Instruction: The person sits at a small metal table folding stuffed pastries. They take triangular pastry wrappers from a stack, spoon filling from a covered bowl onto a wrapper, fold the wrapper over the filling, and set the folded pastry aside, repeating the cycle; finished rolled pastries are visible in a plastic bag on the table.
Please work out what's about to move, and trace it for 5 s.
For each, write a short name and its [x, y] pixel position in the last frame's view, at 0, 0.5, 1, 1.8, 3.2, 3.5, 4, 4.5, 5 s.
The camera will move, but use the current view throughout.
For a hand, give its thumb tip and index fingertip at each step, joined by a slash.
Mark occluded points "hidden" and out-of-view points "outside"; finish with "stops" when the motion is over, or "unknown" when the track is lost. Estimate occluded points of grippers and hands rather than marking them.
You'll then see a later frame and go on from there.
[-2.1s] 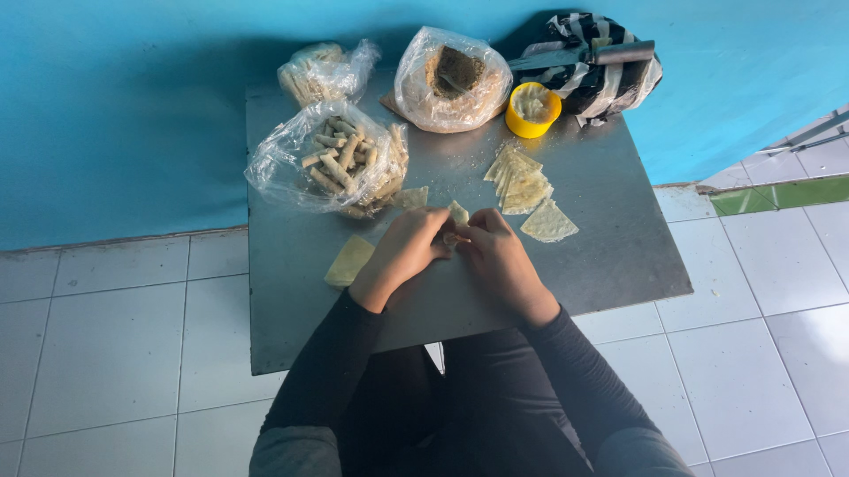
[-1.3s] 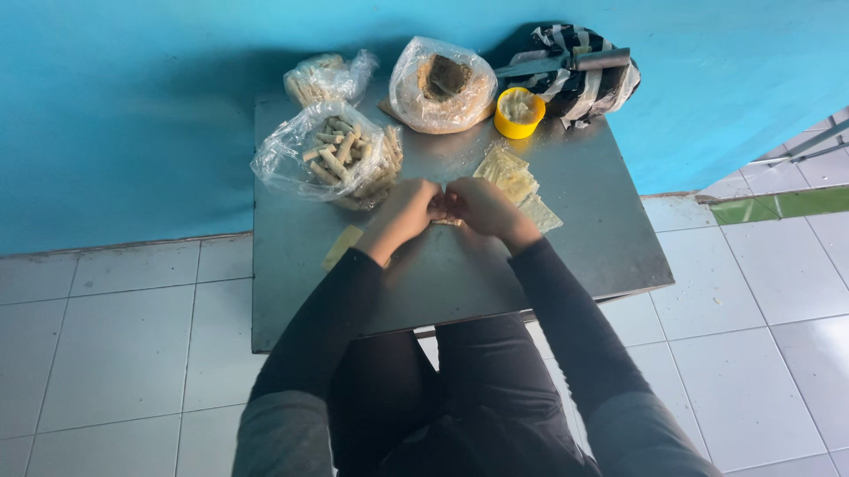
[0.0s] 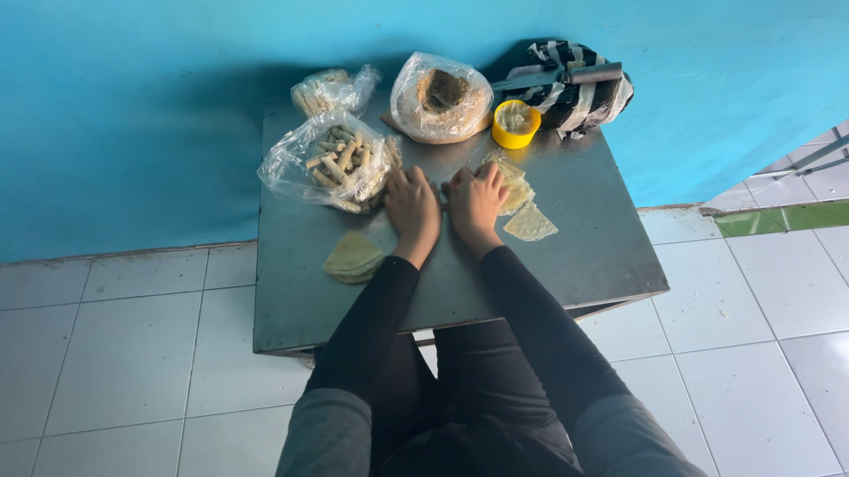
triangular pastry wrapper: [531, 224] [523, 227] [530, 228] [466, 207] [462, 216] stops
small clear plastic spoon: hidden hidden hidden hidden [474, 107] [488, 197] [485, 219] [493, 217] [464, 98]
left hand: [429, 178]/[416, 174] [440, 195]/[436, 191] [429, 194]/[427, 192] [450, 206]/[444, 199] [446, 219]/[442, 209] [446, 220]/[440, 211] [442, 219]/[437, 209] [445, 212]/[441, 210] [454, 221]/[450, 211]
right hand: [443, 186]/[455, 181] [516, 239]/[526, 224] [557, 224]/[558, 218] [489, 209]/[488, 204] [519, 97]/[506, 99] [527, 184]/[514, 188] [513, 220]/[503, 219] [536, 221]/[528, 219] [472, 151]/[480, 119]

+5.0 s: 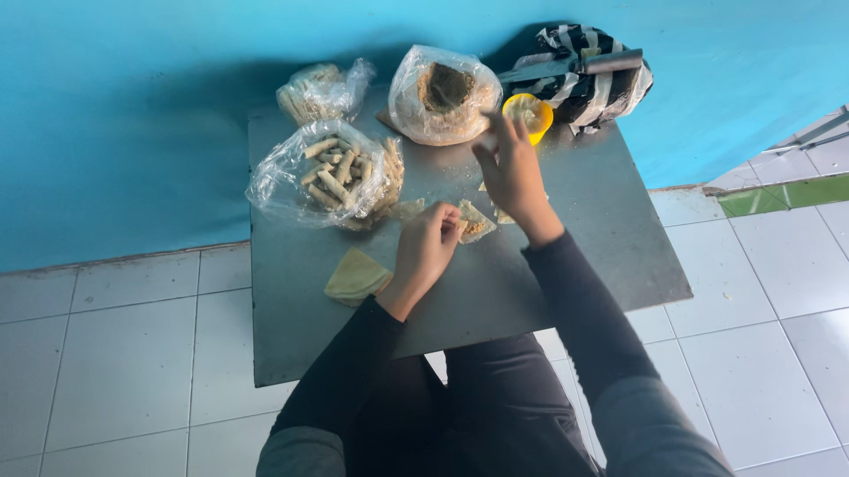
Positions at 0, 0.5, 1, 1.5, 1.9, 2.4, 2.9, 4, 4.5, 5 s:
triangular pastry wrapper: [472, 223] [470, 220] [467, 221] [465, 221] [462, 212] [465, 217] [463, 211] [453, 194] [396, 147] hidden
left hand: [460, 225]/[455, 215] [462, 226]/[458, 217] [462, 223]/[460, 214] [460, 244]/[454, 227] [460, 221]/[453, 217] [455, 221]/[453, 218] [461, 219]/[451, 215] [445, 181]/[435, 171] [397, 157]/[389, 154] [264, 152]/[269, 160]
right hand: [478, 151]/[485, 115] [493, 228]/[495, 222] [478, 227]/[473, 216] [472, 235]/[463, 222] [462, 220]/[466, 216] [471, 225]/[470, 214] [471, 218]/[472, 206] [458, 185]/[463, 179] [558, 141]/[564, 142] [530, 147]/[537, 145]

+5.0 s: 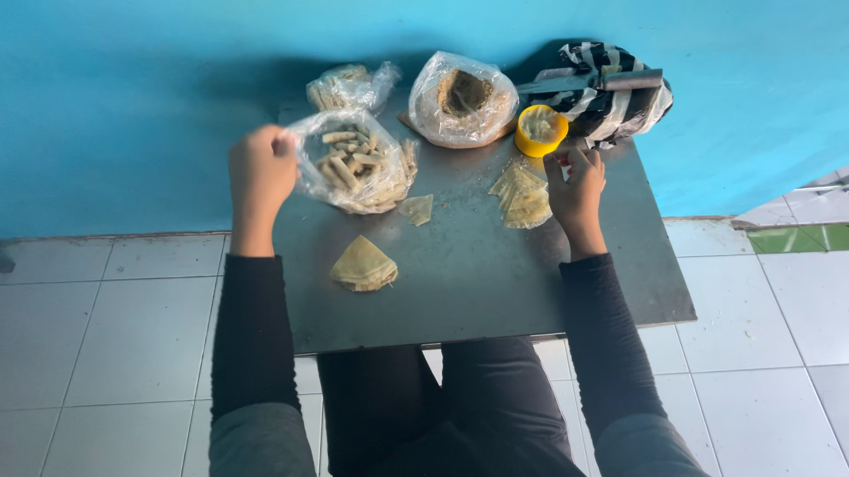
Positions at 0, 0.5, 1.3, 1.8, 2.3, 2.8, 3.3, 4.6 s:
triangular pastry wrapper: hidden hidden [527, 208] [573, 169] [477, 232] stops
small clear plastic spoon: hidden hidden hidden hidden hidden [482, 106] [483, 99] [503, 222]
left hand: [290, 141]/[294, 149] [375, 157]/[373, 146] [504, 220]/[503, 209] [515, 214]/[507, 208] [458, 231]/[451, 219] [465, 232]/[457, 220] [466, 231]/[461, 219] [456, 229]/[453, 214]
right hand: [546, 159]/[553, 158] [553, 161]/[561, 159] [519, 229]/[524, 215] [575, 162]/[579, 159] [516, 219]/[517, 210] [485, 135]/[495, 115] [502, 81]/[501, 85] [542, 213]/[527, 214]

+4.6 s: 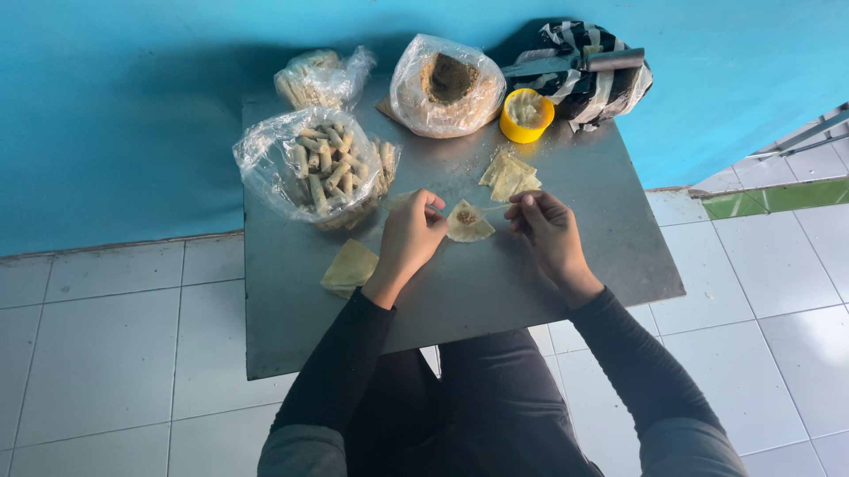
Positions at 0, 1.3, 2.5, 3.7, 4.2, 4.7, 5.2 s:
triangular pastry wrapper: [467, 223] [467, 223] [463, 220] [458, 214] [460, 207] stops
small clear plastic spoon: [490, 211] [509, 121] [446, 90] stops
left hand: [443, 221]/[439, 206] [437, 216]/[440, 204] [459, 229]/[453, 209] [456, 217]/[446, 210] [449, 211]/[450, 211] [455, 212]/[447, 208] [454, 205]/[447, 202]
right hand: [528, 199]/[513, 200] [547, 127]/[532, 121] [476, 235]/[479, 221] [460, 217]/[466, 210] [466, 217]/[469, 209] [464, 214]/[468, 203] [463, 209]/[467, 197]

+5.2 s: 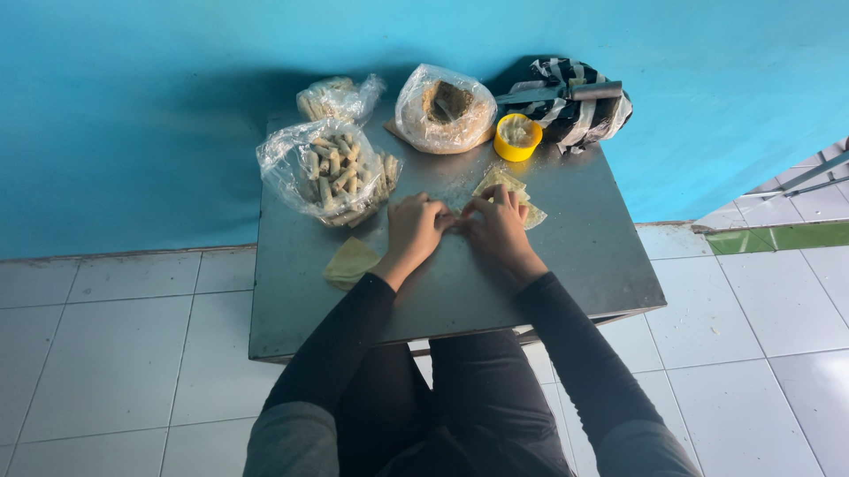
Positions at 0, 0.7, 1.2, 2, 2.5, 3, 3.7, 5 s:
triangular pastry wrapper: [456, 217] [454, 205] [392, 149] [330, 173] stops
triangular pastry wrapper: [533, 216] [533, 216] [514, 215] [514, 205] [473, 225] stops
small clear plastic spoon: [444, 111] [444, 111] [444, 111] [444, 111] [444, 111] [453, 114] [443, 104] [492, 220]
left hand: [452, 219]/[447, 216] [456, 187]/[445, 183] [392, 155]/[385, 159] [510, 217]/[503, 207] [457, 228]/[450, 222] [459, 225]/[451, 220] [456, 223]/[452, 220] [452, 224]/[449, 214]
right hand: [461, 223]/[465, 213] [479, 189]/[479, 185] [518, 221]/[516, 218] [527, 206]/[536, 205] [505, 212]/[509, 203] [464, 151]/[470, 120] [448, 90]/[450, 89] [526, 222]/[514, 222]

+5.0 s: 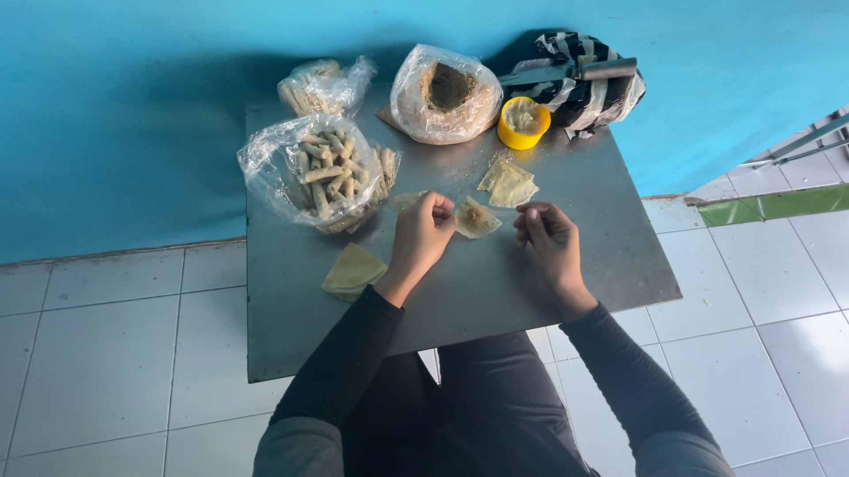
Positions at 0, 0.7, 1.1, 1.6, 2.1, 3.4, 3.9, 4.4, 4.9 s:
triangular pastry wrapper: [476, 219] [476, 219] [479, 220] [473, 219] [470, 219] [466, 211] [465, 207] [464, 202] [460, 188]
small clear plastic spoon: [496, 212] [501, 221] [456, 97] hidden hidden hidden hidden hidden hidden
left hand: [453, 217]/[449, 206] [454, 215]/[452, 206] [467, 221]/[462, 212] [467, 222]/[461, 215] [464, 220]/[461, 213] [458, 218]/[455, 218] [463, 211]/[458, 208] [459, 203]/[455, 201] [447, 178]/[432, 172]
right hand: [532, 212]/[519, 212] [531, 232]/[523, 226] [477, 111]/[480, 84] [496, 226]/[499, 220] [481, 232]/[479, 218] [475, 225]/[478, 214] [473, 213]/[474, 203] [471, 205]/[475, 197] [467, 181]/[477, 174]

